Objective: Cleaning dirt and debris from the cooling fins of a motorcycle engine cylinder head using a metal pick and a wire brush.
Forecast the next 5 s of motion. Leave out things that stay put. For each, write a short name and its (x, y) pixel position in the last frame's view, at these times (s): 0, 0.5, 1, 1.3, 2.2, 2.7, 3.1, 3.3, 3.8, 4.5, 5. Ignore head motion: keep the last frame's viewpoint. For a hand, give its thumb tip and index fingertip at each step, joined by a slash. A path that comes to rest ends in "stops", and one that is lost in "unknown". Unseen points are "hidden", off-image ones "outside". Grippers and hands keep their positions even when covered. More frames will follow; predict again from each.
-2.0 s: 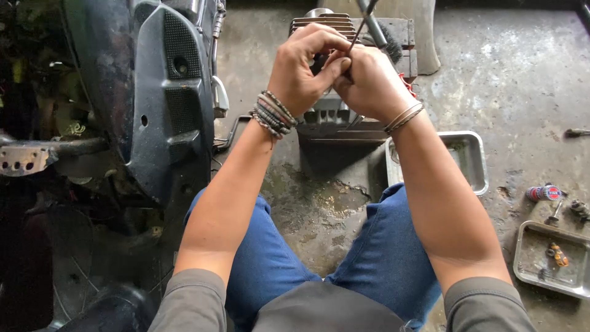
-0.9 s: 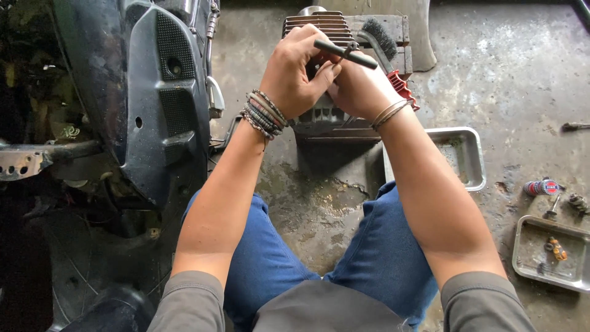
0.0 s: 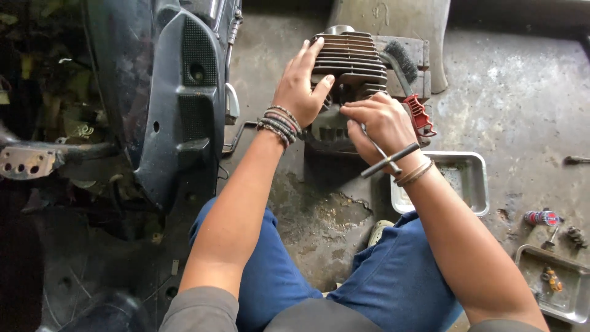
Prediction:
T-handle metal pick: (376, 148) (379, 156) (369, 158) (355, 163) (362, 154) (380, 145) (406, 128) (392, 139) (374, 128) (389, 75) (390, 82)
left hand: (327, 80)/(319, 40) (329, 81)/(320, 42) (325, 84)/(317, 46) (325, 86)/(318, 49) (319, 79)/(313, 49) (322, 83)/(314, 52) (321, 80)/(313, 48) (321, 81)/(314, 49) (319, 81)/(314, 49) (321, 80)/(315, 47) (318, 73)/(313, 39)
right hand: (355, 124)/(343, 112) (352, 130)/(340, 116) (345, 134)/(336, 122) (338, 135)/(331, 125) (347, 131)/(341, 122) (363, 123)/(356, 118) (375, 115)/(366, 110) (365, 119)/(357, 115) (353, 113)/(348, 111) (364, 82)/(359, 88) (365, 84)/(362, 89)

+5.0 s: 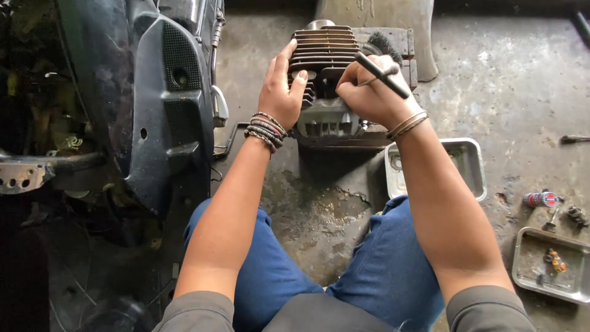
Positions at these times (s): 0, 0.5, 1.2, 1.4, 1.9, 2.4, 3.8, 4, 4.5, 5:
T-handle metal pick: (371, 81) (366, 83) (359, 83) (359, 80) (363, 77) (372, 70) (375, 70) (374, 71) (360, 79) (357, 78)
right hand: (346, 84)/(344, 89) (340, 80)/(334, 84) (332, 85)/(325, 84) (331, 82)/(326, 82) (328, 85)/(323, 84) (332, 75)/(330, 72) (336, 72)/(338, 72) (335, 73)/(336, 70) (327, 86)/(328, 85) (327, 85)/(329, 79)

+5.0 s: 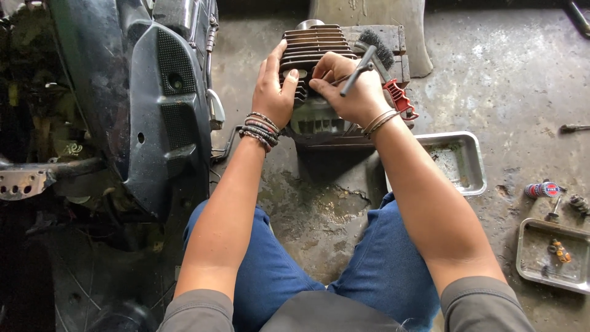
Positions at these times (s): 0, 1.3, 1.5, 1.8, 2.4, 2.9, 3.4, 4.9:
T-handle metal pick: (346, 78) (323, 55) (333, 54) (327, 56) (340, 43) (350, 40) stops
right hand: (317, 86)/(318, 81) (319, 83)/(320, 83) (324, 83)/(320, 81) (323, 81)/(320, 79) (330, 72)/(324, 69) (336, 64)/(330, 62) stops

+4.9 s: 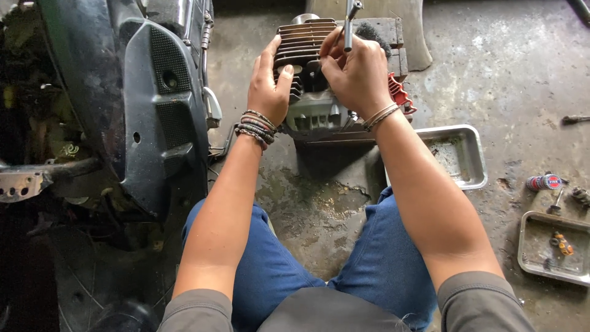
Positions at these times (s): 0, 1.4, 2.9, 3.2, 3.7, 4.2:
T-handle metal pick: (341, 35) (326, 46) (336, 50) (339, 48) (332, 51) (336, 51)
right hand: (328, 59)/(324, 56) (322, 72)/(314, 72) (323, 71)/(316, 71) (323, 68)/(318, 68) (322, 73)/(317, 75) (323, 76)/(318, 76)

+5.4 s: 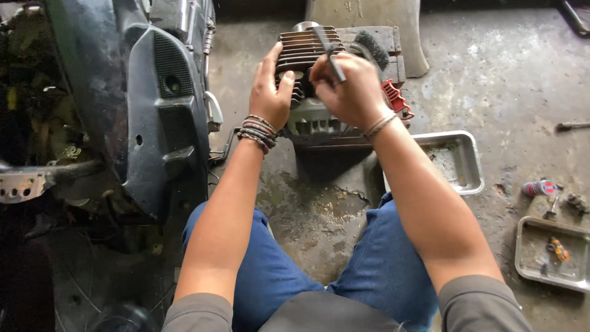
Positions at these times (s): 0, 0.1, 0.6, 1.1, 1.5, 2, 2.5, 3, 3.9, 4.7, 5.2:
T-handle metal pick: (327, 58) (327, 57) (340, 50) (335, 58) (339, 51) (322, 66) (328, 64) (341, 59) (331, 62) (339, 57) (338, 71)
right hand: (321, 83)/(316, 81) (323, 82)/(318, 81) (331, 72)/(328, 72) (328, 80)/(323, 81) (333, 77)/(327, 77) (320, 92)/(320, 89) (326, 89)/(323, 88) (322, 80)/(323, 80) (317, 88)/(318, 84) (328, 82)/(323, 82) (334, 78)/(328, 76)

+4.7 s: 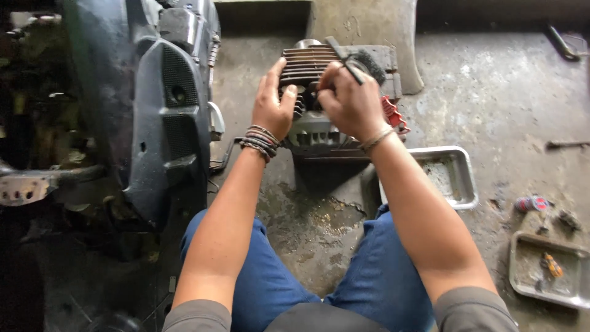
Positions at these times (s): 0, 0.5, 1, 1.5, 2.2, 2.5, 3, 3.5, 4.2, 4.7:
T-handle metal pick: (341, 66) (340, 79) (361, 64) (338, 77) (335, 72) (334, 74) (336, 72) (345, 63) (345, 66) (332, 78)
right hand: (329, 90)/(324, 90) (335, 87)/(330, 85) (358, 74)/(350, 69) (328, 92)/(320, 92) (326, 93)/(321, 93) (323, 93)/(319, 94) (326, 93)/(319, 94) (333, 84)/(327, 86) (338, 82)/(329, 85) (328, 98)/(322, 99)

